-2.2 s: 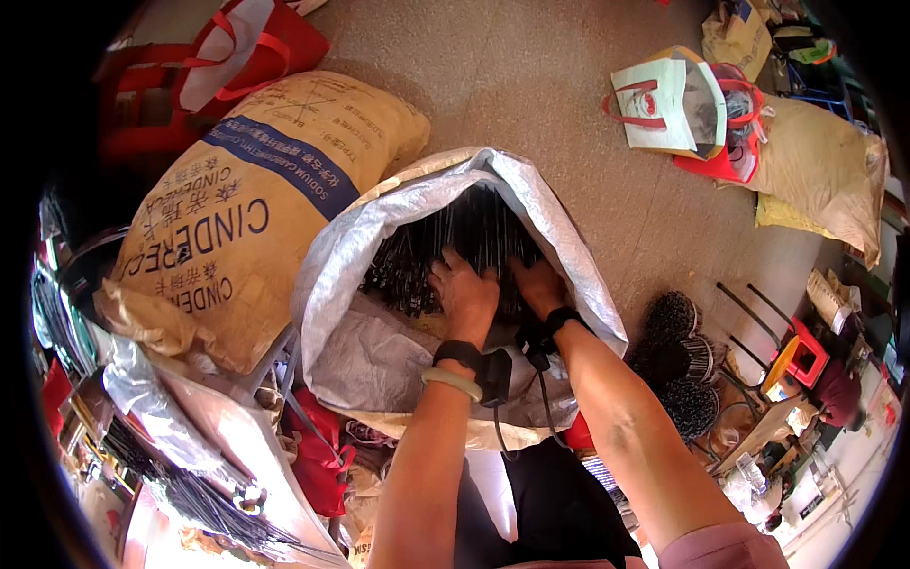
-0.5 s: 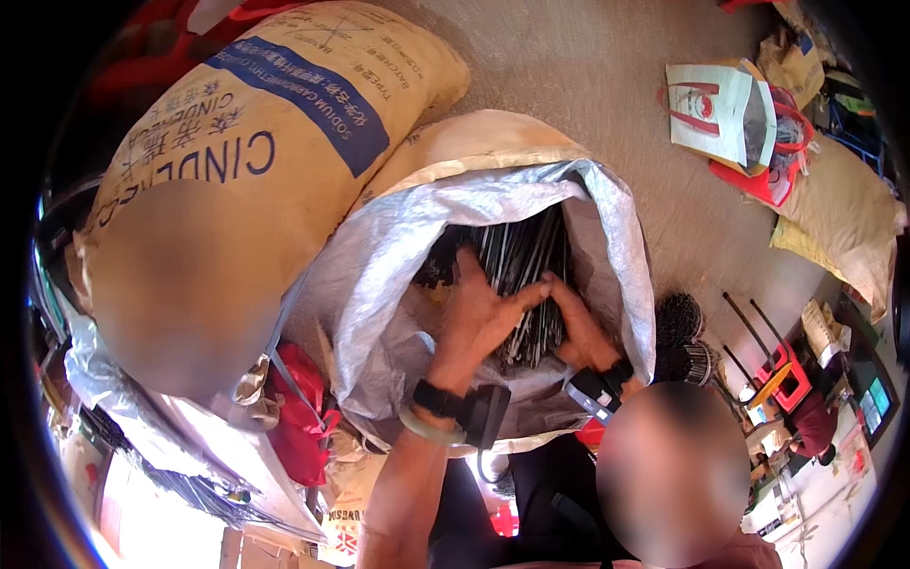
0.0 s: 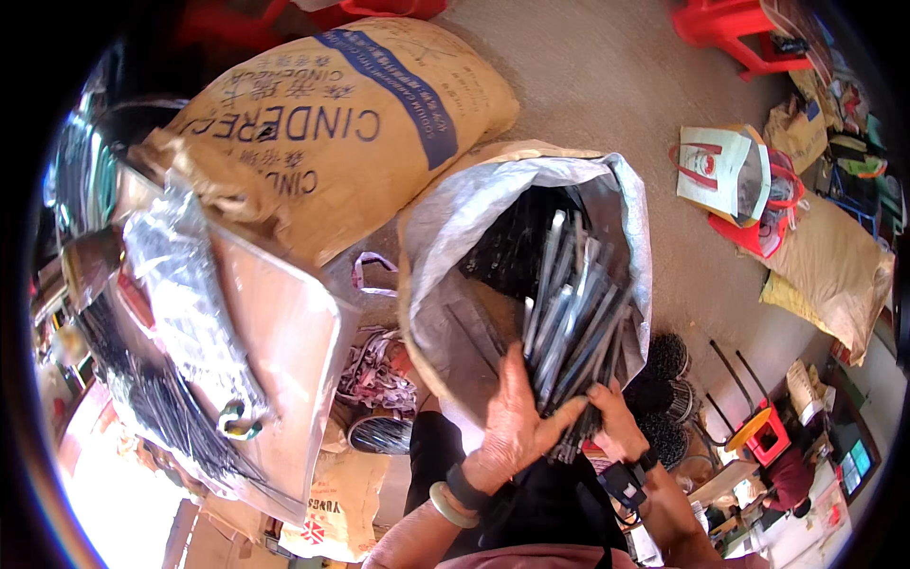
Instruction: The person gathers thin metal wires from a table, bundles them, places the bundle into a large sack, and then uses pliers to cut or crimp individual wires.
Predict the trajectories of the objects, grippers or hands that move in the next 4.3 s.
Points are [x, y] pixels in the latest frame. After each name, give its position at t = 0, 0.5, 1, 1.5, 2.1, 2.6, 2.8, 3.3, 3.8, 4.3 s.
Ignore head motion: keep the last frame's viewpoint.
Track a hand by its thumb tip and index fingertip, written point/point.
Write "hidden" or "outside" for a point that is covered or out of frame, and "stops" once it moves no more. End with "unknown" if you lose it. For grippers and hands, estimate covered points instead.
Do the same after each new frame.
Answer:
bundle of black metal ribs: [573, 334] [672, 383] [340, 496] [207, 414] [209, 418] [232, 441] stops
left hand: [579, 402]/[523, 339] [616, 517]/[564, 438] outside/[238, 529] [191, 448]/[178, 432] [179, 440]/[155, 416] [218, 504]/[189, 492] [307, 536]/[292, 520] [525, 540]/[523, 532] [493, 554]/[484, 536] [555, 547]/[551, 534]
right hand: [586, 385]/[573, 364] [645, 479]/[632, 439] outside/[346, 531] [200, 457]/[224, 442] [199, 448]/[222, 440] [245, 473]/[284, 468] [318, 497]/[340, 487] [537, 423]/[543, 409] [637, 402]/[636, 404] [591, 398]/[595, 397]

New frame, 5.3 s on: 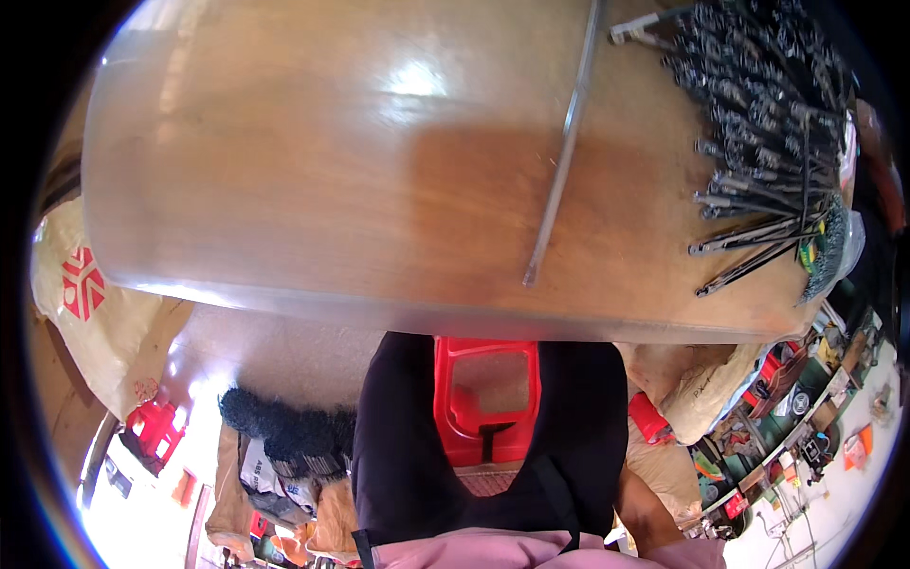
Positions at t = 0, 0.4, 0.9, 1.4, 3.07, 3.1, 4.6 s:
yellow and green pliers: [813, 249] [813, 249] [813, 249] [813, 249] [779, 211] [782, 208] [764, 282]
left hand: [405, 501]/[398, 482] [416, 524]/[409, 506] [444, 562]/[437, 546] [440, 546]/[437, 530] [702, 207]/[757, 171] [705, 196]/[757, 163] [766, 217]/[772, 214]
right hand: [588, 413]/[580, 412] [609, 380]/[600, 380] [633, 384]/[624, 384] [777, 421]/[756, 417] [766, 243]/[792, 224] [769, 243]/[791, 228] [772, 309]/[780, 305]

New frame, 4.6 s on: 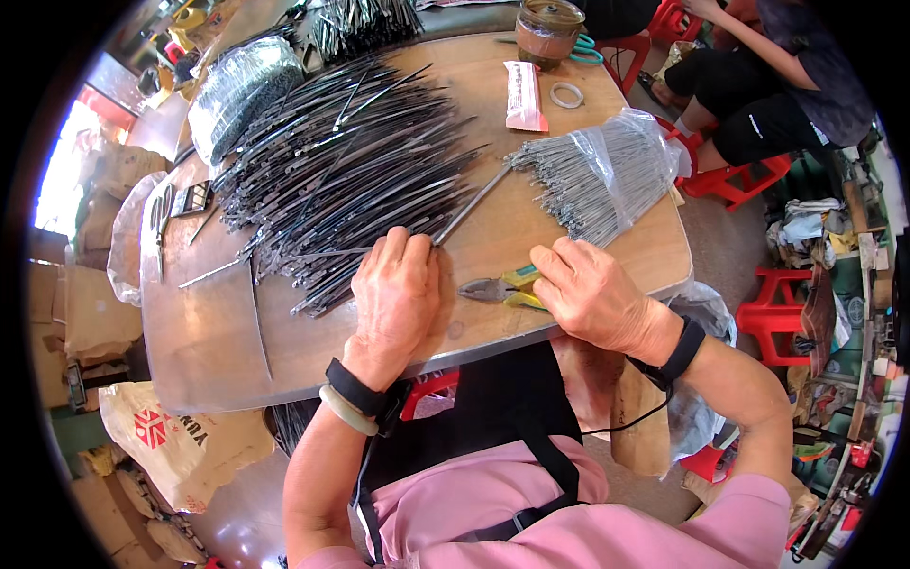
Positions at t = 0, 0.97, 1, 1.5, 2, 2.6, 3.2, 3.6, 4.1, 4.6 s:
yellow and green pliers: [512, 289] [542, 269] [538, 270] [572, 183] [695, 207] [609, 284] [593, 277] [452, 363] [440, 400] [494, 392]
hinged metal rib: [462, 213] [369, 265] [366, 266] [408, 306] [410, 324] [351, 342] [388, 355] [409, 374] [413, 383] [384, 378]
thin silver wire: hidden hidden hidden hidden hidden [490, 385] [467, 388] [442, 411] [419, 452] [381, 384]
left hand: [431, 257]/[426, 252] [344, 318]/[356, 316] [342, 324]/[355, 322] [376, 361]/[390, 344] [410, 412]/[430, 349] [400, 405]/[402, 392] [421, 430]/[420, 429] [438, 450]/[440, 444] [427, 430]/[443, 422] [390, 407]/[403, 405]
right hand: [559, 299]/[562, 289] [586, 281]/[581, 267] [584, 279]/[580, 265] [581, 221]/[582, 196] [704, 233]/[710, 208] [600, 331]/[589, 313] [547, 350]/[547, 330] [489, 383]/[477, 365] [494, 408]/[474, 395] [494, 440]/[483, 397]

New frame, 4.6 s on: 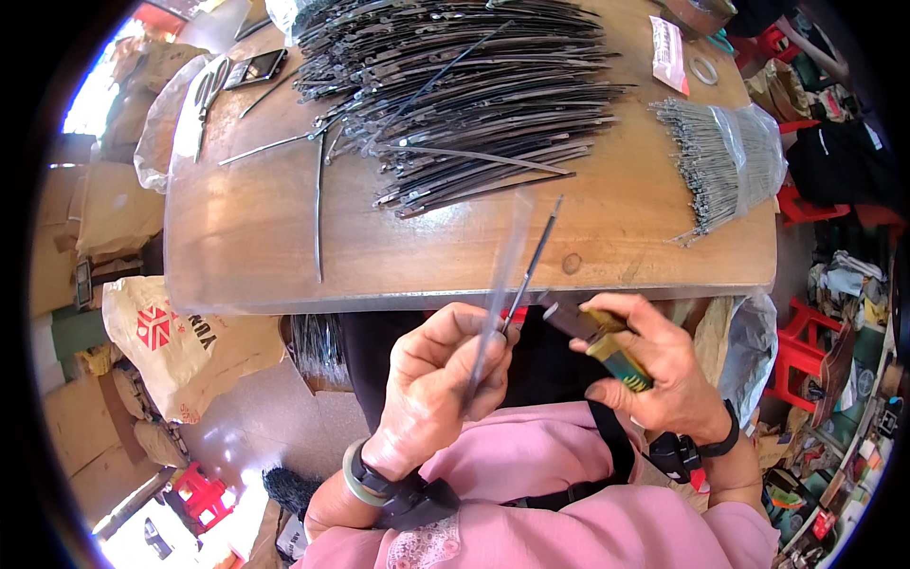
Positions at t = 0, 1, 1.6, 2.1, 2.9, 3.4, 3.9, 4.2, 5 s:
yellow and green pliers: [597, 341] [601, 310] [761, 231] [637, 233] [772, 264] [753, 255] [731, 254] [564, 296] [528, 336]
hinged metal rib: [509, 299] [249, 231] [243, 216] stops
hinged metal rib: hidden hidden hidden [359, 167] [434, 214] [480, 258] [491, 269] [505, 283] [536, 303]
thin silver wire: [515, 306] [239, 231] [233, 214] stops
thin silver wire: hidden hidden hidden hidden [665, 270] [607, 324] [586, 329] [541, 346] [518, 388]
left hand: [495, 337]/[506, 337] [240, 257]/[241, 252] [376, 162]/[381, 127] [293, 242]/[294, 226] [460, 354]/[474, 318] [505, 355]/[506, 347] [502, 366]/[491, 373] [506, 388]/[500, 390] [538, 357]/[540, 371]
right hand: [590, 395]/[589, 345] [580, 361]/[594, 328] [730, 264]/[731, 253] [677, 260]/[683, 247] [762, 284]/[760, 271] [723, 300]/[718, 286] [676, 308]/[681, 286] [599, 337]/[599, 308] [590, 348]/[581, 328]

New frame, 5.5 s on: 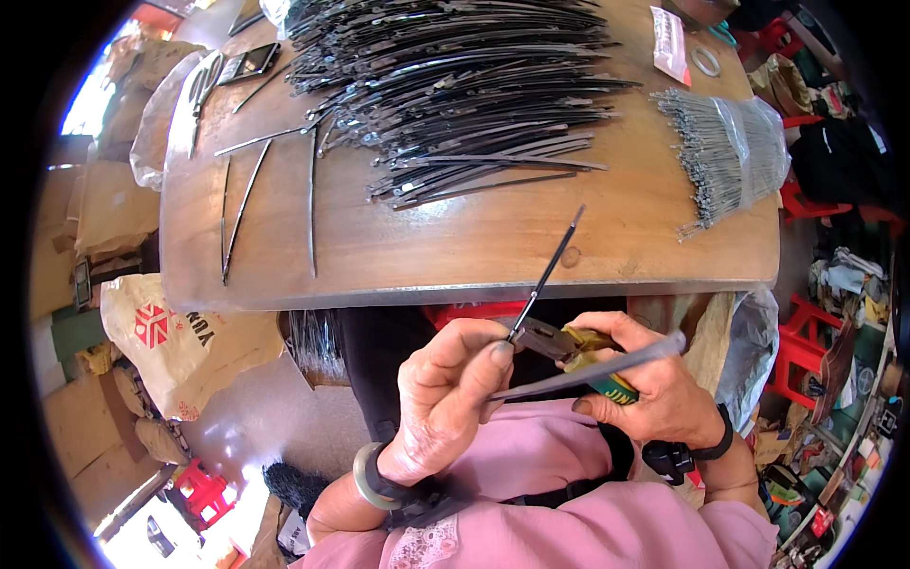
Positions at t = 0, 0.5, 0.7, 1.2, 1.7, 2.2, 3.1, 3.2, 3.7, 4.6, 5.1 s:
yellow and green pliers: [576, 353] [549, 341] [680, 209] [761, 205] [807, 253] [765, 253] [559, 312] [556, 314] [529, 349] [537, 350] [682, 322]
hinged metal rib: [547, 334] [428, 307] [253, 258] [278, 231] stops
hinged metal rib: hidden hidden hidden [482, 178] [431, 251] [314, 248] [503, 294] [504, 294] [536, 315] [517, 323] [241, 220]
thin silver wire: [526, 313] [428, 309] [252, 261] [259, 238] stops
thin silver wire: hidden hidden hidden hidden [687, 257] [617, 308] [538, 362] [535, 364] [507, 404] [496, 298] hidden
left hand: [499, 347]/[512, 341] [401, 334]/[410, 332] [254, 296]/[249, 284] [402, 221]/[402, 206] [348, 315]/[341, 322] [361, 360]/[372, 316] [508, 397]/[507, 380] [504, 398]/[507, 378] [532, 379]/[538, 378] [472, 341]/[480, 330] [271, 284]/[253, 261]
right hand: [575, 411]/[575, 358] [577, 379]/[585, 337] [689, 258]/[695, 238] [757, 236]/[773, 221] [775, 275]/[770, 260] [749, 291]/[738, 272] [598, 348]/[596, 325] [593, 347]/[588, 326] [586, 371]/[570, 352] [546, 399]/[547, 362] [641, 366]/[646, 343]

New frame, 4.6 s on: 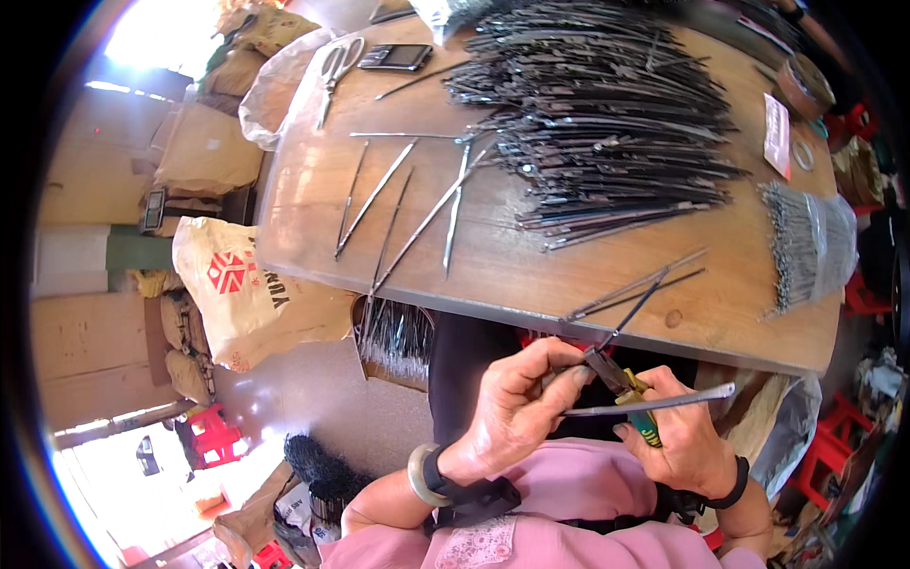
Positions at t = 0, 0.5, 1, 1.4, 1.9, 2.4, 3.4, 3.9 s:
yellow and green pliers: [626, 391] [748, 390] [774, 311] [777, 294] [841, 344] [794, 350] [768, 351] [780, 347]
hinged metal rib: [626, 363] [382, 205] stops
hinged metal rib: [636, 287] [636, 287] [631, 275] [614, 258] [600, 262] [596, 309] [590, 317] [590, 330]
thin silver wire: hidden hidden hidden hidden [752, 317] [670, 397] [666, 389] [664, 385]
left hand: [582, 370]/[590, 362] [399, 272]/[386, 246] [544, 295]/[551, 276] [525, 288]/[532, 281] [540, 357]/[549, 330] [604, 392]/[609, 374] [595, 393]/[596, 380] [590, 401]/[596, 387]
right hand: [622, 435]/[632, 403] [710, 420]/[716, 403] [782, 336]/[788, 321] [796, 323]/[803, 314] [815, 357]/[818, 347] [780, 377]/[775, 361] [772, 374]/[764, 362] [732, 381]/[738, 368]

